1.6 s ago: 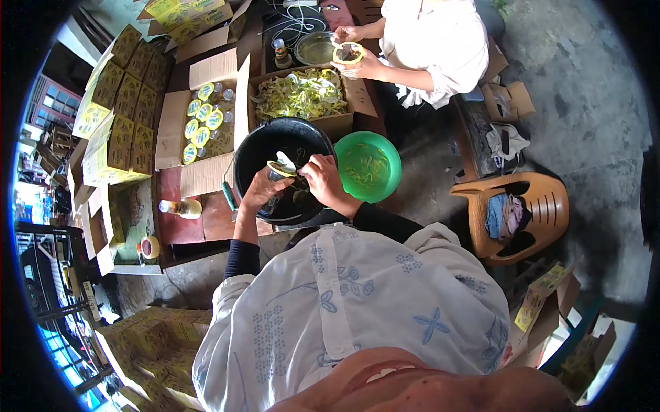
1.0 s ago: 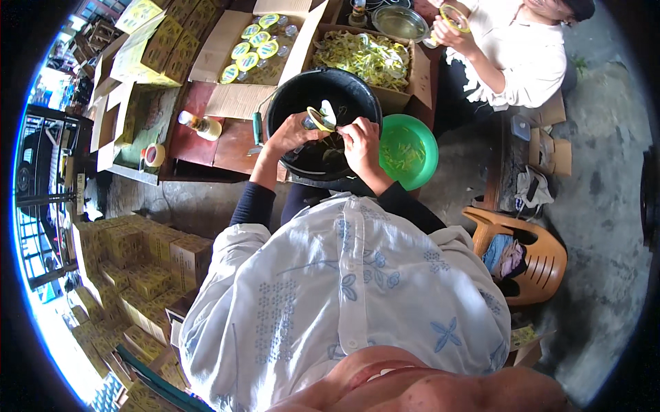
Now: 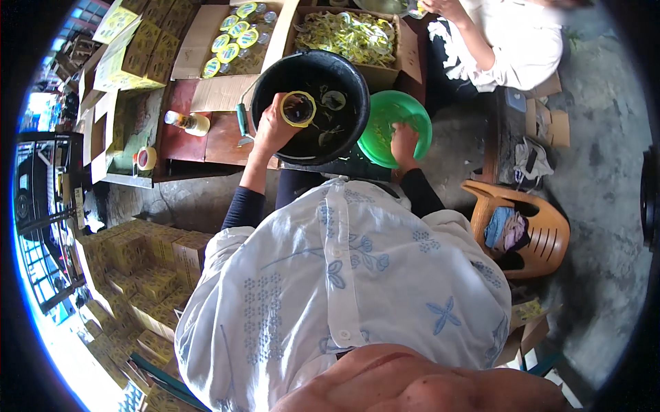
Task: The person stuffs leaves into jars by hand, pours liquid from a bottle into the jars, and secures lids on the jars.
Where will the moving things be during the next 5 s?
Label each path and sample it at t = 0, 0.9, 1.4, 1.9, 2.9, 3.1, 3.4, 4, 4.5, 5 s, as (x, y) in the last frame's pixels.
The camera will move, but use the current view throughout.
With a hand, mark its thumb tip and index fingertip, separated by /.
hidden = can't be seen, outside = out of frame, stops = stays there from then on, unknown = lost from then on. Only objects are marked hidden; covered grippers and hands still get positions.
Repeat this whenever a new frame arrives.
clear plastic cup with yellow rim: (297, 109) (311, 106) (304, 105) (314, 112) (309, 107) (314, 107) stops
left hand: (306, 120)/(294, 98) (325, 120)/(323, 109) (316, 116)/(314, 109) (321, 122)/(319, 115) (320, 116)/(317, 113) (322, 119)/(321, 115) (327, 123)/(328, 117) (317, 119)/(319, 110) (321, 114)/(319, 111) (322, 115)/(318, 113)
right hand: (399, 131)/(397, 124) (345, 105)/(346, 103) (341, 108)/(341, 105) (335, 112)/(334, 107) (340, 105)/(341, 104) (340, 108)/(339, 105) (342, 105)/(342, 102) (338, 109)/(336, 106) (336, 111)/(335, 107) (335, 114)/(334, 109)

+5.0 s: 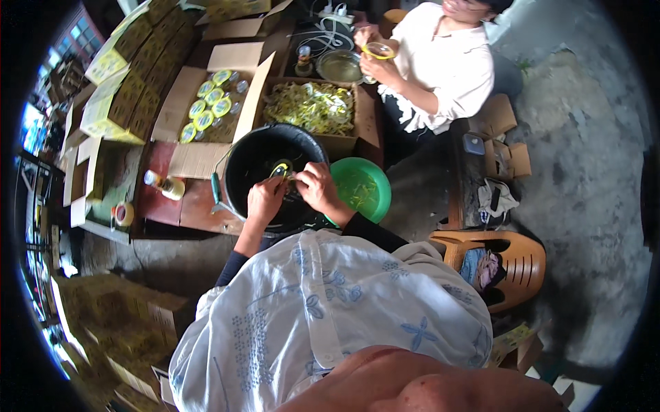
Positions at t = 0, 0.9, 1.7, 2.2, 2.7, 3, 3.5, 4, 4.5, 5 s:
clear plastic cup with yellow rim: (280, 174) (272, 172) (280, 169) (279, 171) (276, 173) (282, 173) (286, 172) (264, 165) (276, 169) (285, 171)
small metal blade: (291, 177) (347, 188) (292, 170) (289, 170) (290, 160) (296, 170) (299, 170) (345, 167) (339, 159) (299, 168)
left hand: (287, 185)/(283, 183) (279, 179)/(274, 176) (286, 173)/(282, 171) (284, 175)/(281, 175) (281, 176)/(278, 175) (288, 178)/(285, 176) (292, 182)/(291, 177) (268, 177)/(265, 172) (282, 176)/(281, 171) (291, 174)/(289, 170)
right hand: (298, 183)/(298, 179) (350, 189)/(350, 185) (302, 179)/(302, 174) (295, 181)/(294, 174) (298, 170)/(300, 168) (298, 175)/(298, 172) (301, 172)/(301, 169) (352, 172)/(352, 169) (344, 172)/(346, 167) (303, 176)/(303, 172)

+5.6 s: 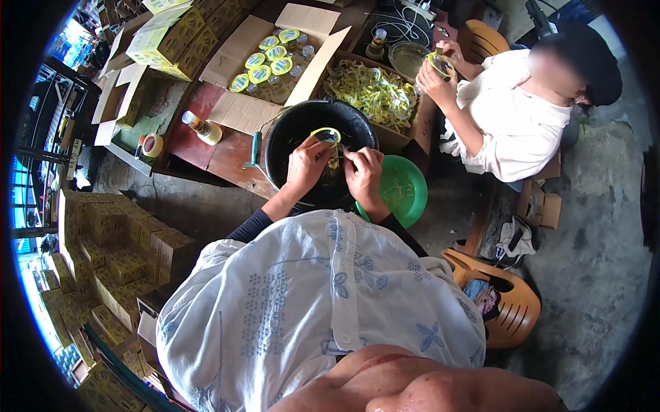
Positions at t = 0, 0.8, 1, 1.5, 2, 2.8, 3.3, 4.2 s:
clear plastic cup with yellow rim: (326, 141) (323, 146) (321, 149) (326, 155) (328, 152) (329, 151) (326, 151) (327, 142)
small metal blade: (342, 148) (344, 139) (340, 142) (336, 147) (342, 148) (347, 143) (343, 140) (373, 138)
left hand: (330, 153)/(331, 145) (325, 167)/(325, 157) (322, 166)/(321, 158) (327, 167)/(326, 163) (326, 165)/(325, 162) (324, 169)/(327, 164) (318, 168)/(325, 161) (306, 147)/(303, 146)
right hand: (348, 158)/(348, 154) (350, 151)/(352, 148) (346, 152)/(348, 150) (344, 154)/(343, 152) (346, 154)/(345, 152) (350, 150)/(353, 149) (349, 150)/(351, 148) (370, 150)/(376, 149)

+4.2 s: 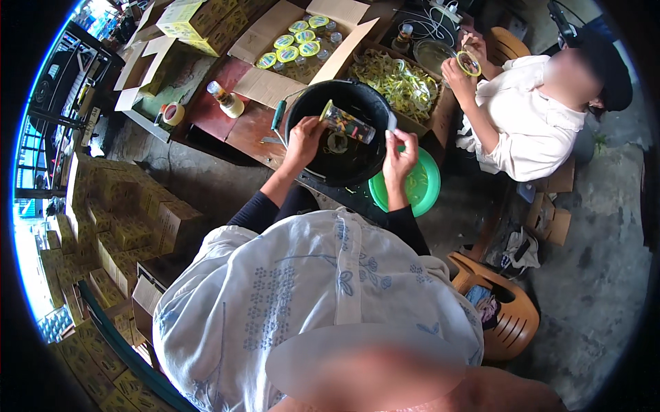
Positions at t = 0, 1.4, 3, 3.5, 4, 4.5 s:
clear plastic cup with yellow rim: (346, 124) (220, 87) (220, 94) stops
small metal blade: (392, 122) (356, 140) (362, 146) (356, 143) (352, 139) (340, 131)
clear plastic cup with yellow rim: (266, 62) (266, 62) (275, 62) (269, 43) (296, 65) (329, 122)
left hand: (325, 124)/(323, 124) (216, 98)/(226, 97) (280, 72)/(280, 57) (278, 53)/(272, 36) (301, 79)/(306, 52) (330, 141)/(330, 111)
right hand: (388, 133)/(394, 133) (357, 148)/(360, 147) (362, 157)/(366, 155) (354, 156)/(356, 155) (351, 150)/(355, 148) (349, 137)/(349, 134)

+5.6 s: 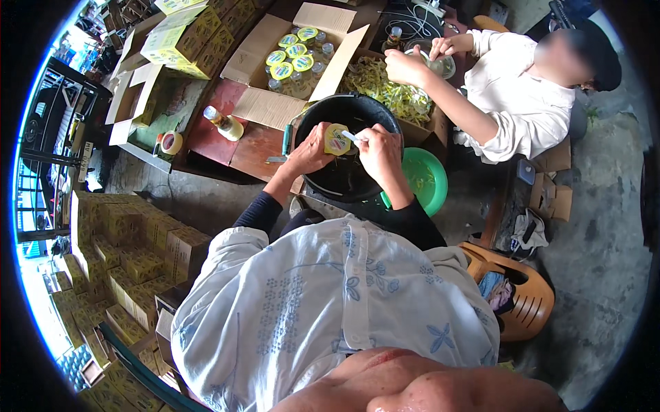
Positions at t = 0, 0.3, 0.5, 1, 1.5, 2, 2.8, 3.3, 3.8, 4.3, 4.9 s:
small metal blade: (351, 137) (343, 140) (340, 140) (373, 145) (369, 157) (372, 158) hidden hidden hidden hidden (365, 147)
left hand: (332, 155)/(333, 126) (332, 156)/(335, 130) (331, 155)/(333, 130) (341, 147)/(331, 128) (342, 151)/(342, 144) (344, 162)/(352, 154) (345, 155)/(330, 142) (340, 155)/(324, 148) (340, 151)/(325, 139) (339, 154)/(338, 130) (342, 150)/(344, 120)
right hand: (360, 143)/(359, 140) (350, 143)/(350, 142) (352, 150)/(352, 148) (381, 152)/(383, 148) (372, 159)/(371, 157) (374, 159)/(375, 157) (371, 159)/(371, 157) (367, 162)/(366, 159) (367, 160)/(365, 159) (361, 162)/(360, 163) (375, 158)/(375, 154)

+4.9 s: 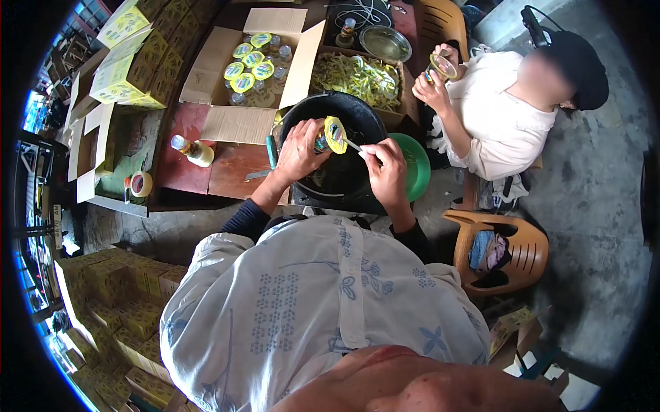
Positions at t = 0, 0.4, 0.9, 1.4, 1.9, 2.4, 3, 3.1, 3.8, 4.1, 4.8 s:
clear plastic cup with yellow rim: (330, 137) (338, 141) (344, 146) (342, 143) (340, 141) (338, 143) (336, 140) (335, 140) (340, 138) stops
left hand: (329, 152)/(325, 121) (333, 151)/(335, 126) (339, 153)/(345, 130) (338, 153)/(338, 129) (338, 153)/(335, 128) (341, 162)/(343, 142) (337, 161)/(341, 141) (336, 163)/(338, 145) (343, 154)/(338, 127) (337, 155)/(334, 132) (342, 159)/(341, 137)

